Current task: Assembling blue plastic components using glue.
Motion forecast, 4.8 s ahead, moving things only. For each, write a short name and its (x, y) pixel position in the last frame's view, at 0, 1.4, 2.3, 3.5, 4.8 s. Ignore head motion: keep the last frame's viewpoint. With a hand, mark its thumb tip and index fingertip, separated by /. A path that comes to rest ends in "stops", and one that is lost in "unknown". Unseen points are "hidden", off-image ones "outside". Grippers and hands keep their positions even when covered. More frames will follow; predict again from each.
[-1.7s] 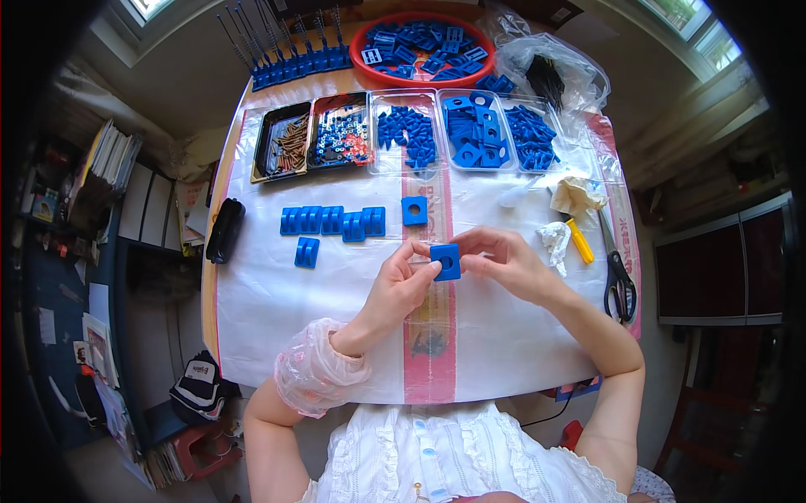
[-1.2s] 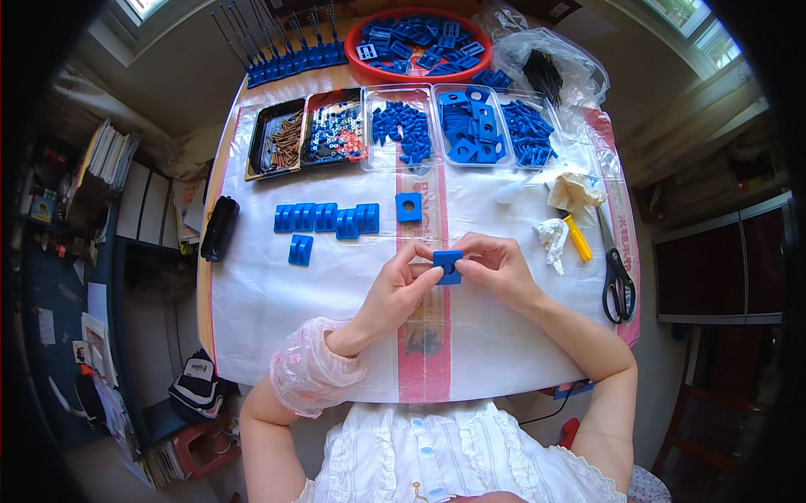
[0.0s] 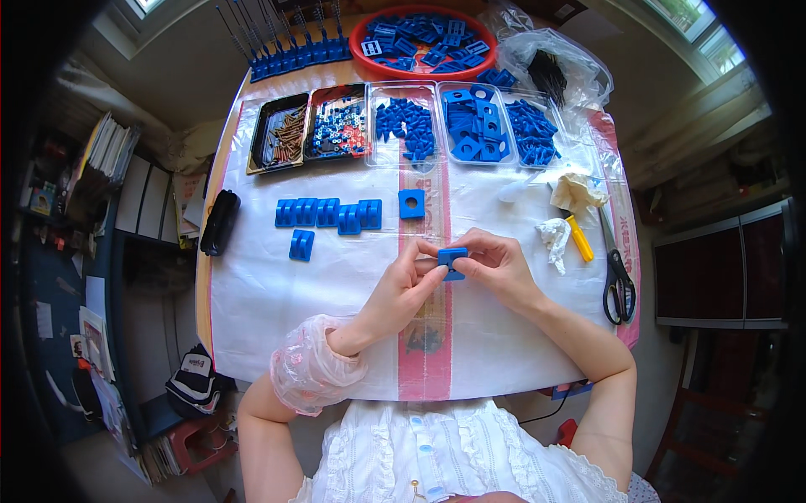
left hand: (443, 268)/(439, 259) (433, 274)/(446, 268) (435, 275)/(445, 269) (442, 267)/(446, 243) (440, 274)/(451, 245)

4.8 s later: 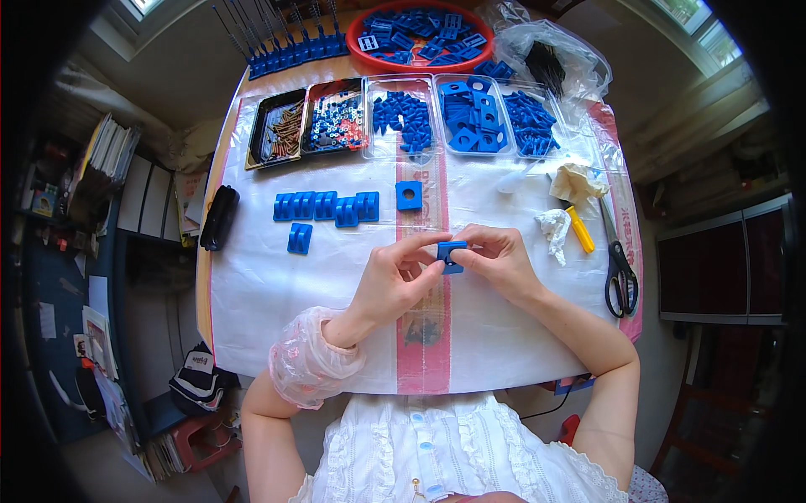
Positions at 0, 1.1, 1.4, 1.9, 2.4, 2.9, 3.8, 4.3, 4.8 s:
blue square plastic assembly: (452, 257) (452, 259) (450, 259) (448, 257) (367, 243) (358, 244) stops
left hand: (438, 265)/(448, 236) (441, 263)/(451, 237) (438, 265)/(449, 240) (435, 261)/(444, 238) (361, 241)/(359, 228) (354, 247)/(347, 233) (453, 270)/(463, 254) stops
right hand: (457, 256)/(449, 247) (458, 257)/(449, 250) (456, 257)/(448, 250) (454, 257)/(445, 245) (458, 247)/(450, 223) (458, 245)/(449, 225) (461, 259)/(465, 265) stops

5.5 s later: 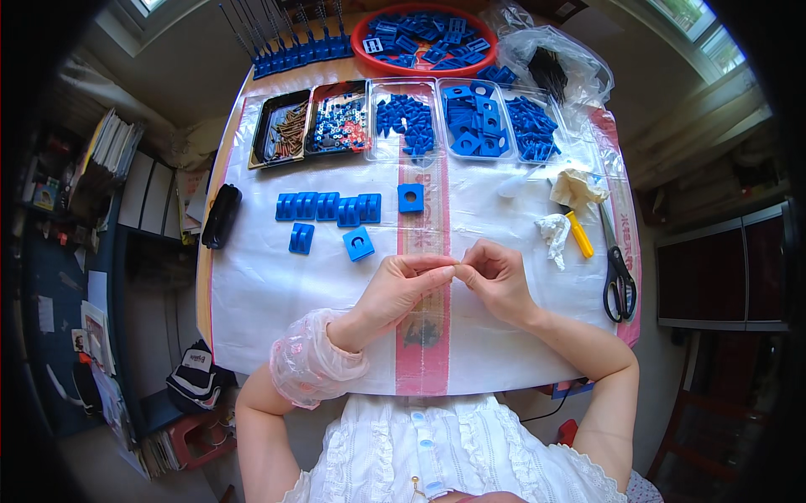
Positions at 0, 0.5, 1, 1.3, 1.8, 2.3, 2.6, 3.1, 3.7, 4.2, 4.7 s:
right hand: (456, 269)/(463, 274) (457, 267)/(463, 274) (457, 269)/(465, 273) (458, 268)/(463, 273) (455, 274)/(463, 277) (461, 270)/(469, 280) (461, 284)/(471, 292) stops

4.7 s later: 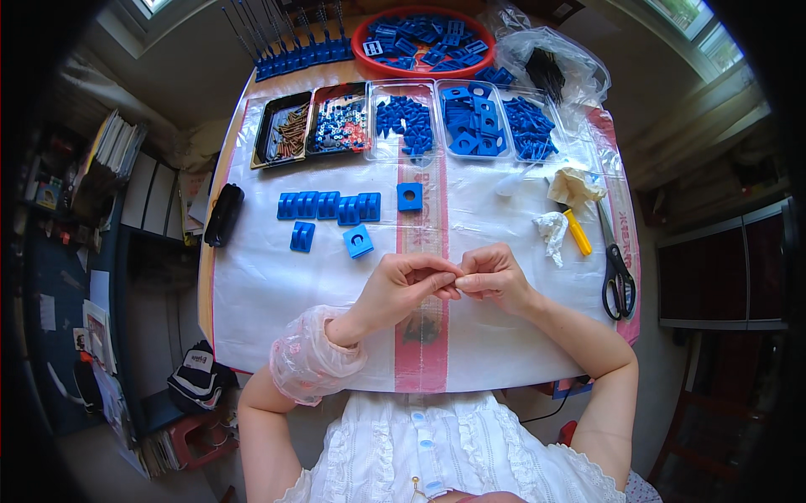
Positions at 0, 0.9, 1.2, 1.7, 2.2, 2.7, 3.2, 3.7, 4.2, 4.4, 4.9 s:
blue square plastic assembly: (358, 240) (358, 240) (358, 240) (358, 240) (363, 248) (432, 267) (440, 266) (442, 268) (315, 213) (243, 227) (260, 221)
left hand: (450, 278)/(460, 273) (448, 269)/(455, 266) (408, 245)/(407, 251) (348, 232)/(329, 265) (363, 247)/(348, 252) (431, 273)/(418, 265) (433, 274)/(438, 257) (435, 274)/(440, 260) (310, 227)/(307, 205) (240, 229)/(233, 218) (256, 221)/(247, 205)
right hand: (460, 282)/(468, 288) (458, 277)/(465, 285) (459, 254)/(457, 264) (459, 261)/(448, 263) (452, 270)/(445, 268) (447, 268)/(441, 257) (452, 272)/(449, 264) (455, 276)/(453, 268) (453, 270)/(450, 231) (454, 260)/(448, 230) (454, 270)/(452, 260)

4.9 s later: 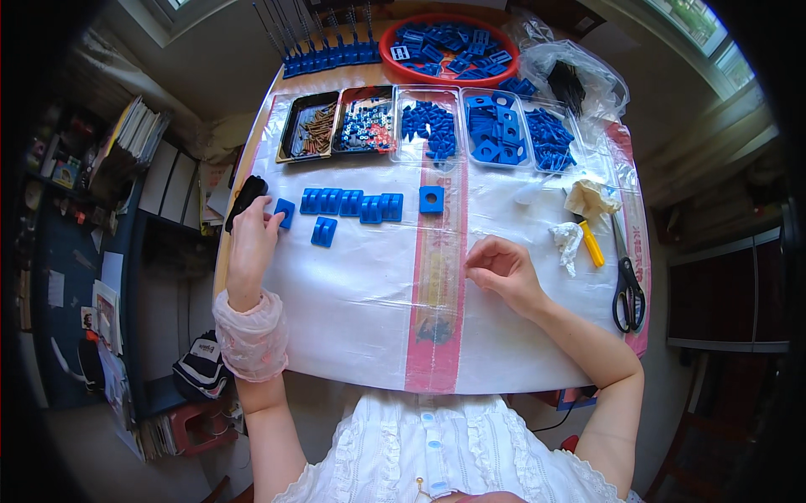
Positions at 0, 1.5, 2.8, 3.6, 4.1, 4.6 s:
left hand: (279, 213)/(270, 198) (465, 271)/(477, 263) (462, 272)/(477, 264) (461, 273)/(472, 268) (464, 271)/(477, 261) (459, 278)/(460, 275)
right hand: (471, 273)/(469, 263) (473, 267)/(469, 279) (473, 271)/(469, 279) (470, 276)/(468, 283) (475, 267)/(472, 275) (486, 256)/(479, 253)

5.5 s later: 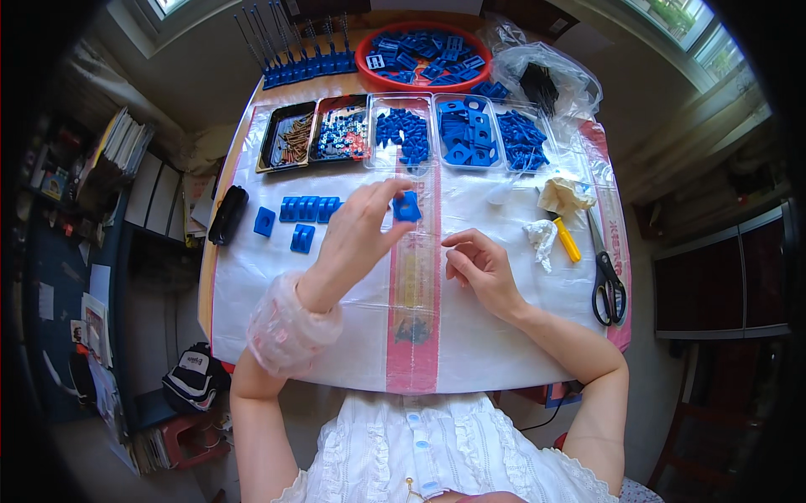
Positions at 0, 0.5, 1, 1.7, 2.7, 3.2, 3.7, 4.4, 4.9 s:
thin blue plate with round hole: (405, 205) (425, 259) (448, 263) (616, 332) (636, 316) (414, 246) (429, 250) (429, 249) (433, 259)
small white glue bottle: (499, 195) (499, 195) (499, 195) (499, 195) (499, 195) (499, 195) (499, 195) (536, 218) (546, 227)
left hand: (407, 224)/(408, 186) (428, 271)/(426, 237) (442, 269)/(439, 270) (604, 363)/(602, 327) (618, 330)/(636, 292) (408, 244)/(426, 239) (415, 244)/(440, 248) (417, 244)/(443, 246) (422, 253)/(448, 255)
right hand: (450, 257)/(445, 249) (443, 263)/(437, 260) (455, 254)/(450, 246) (434, 295)/(423, 292) (479, 318)/(488, 316) (526, 211)/(525, 205) (515, 212)/(522, 185) (528, 228)/(530, 212) (562, 220)/(548, 222)

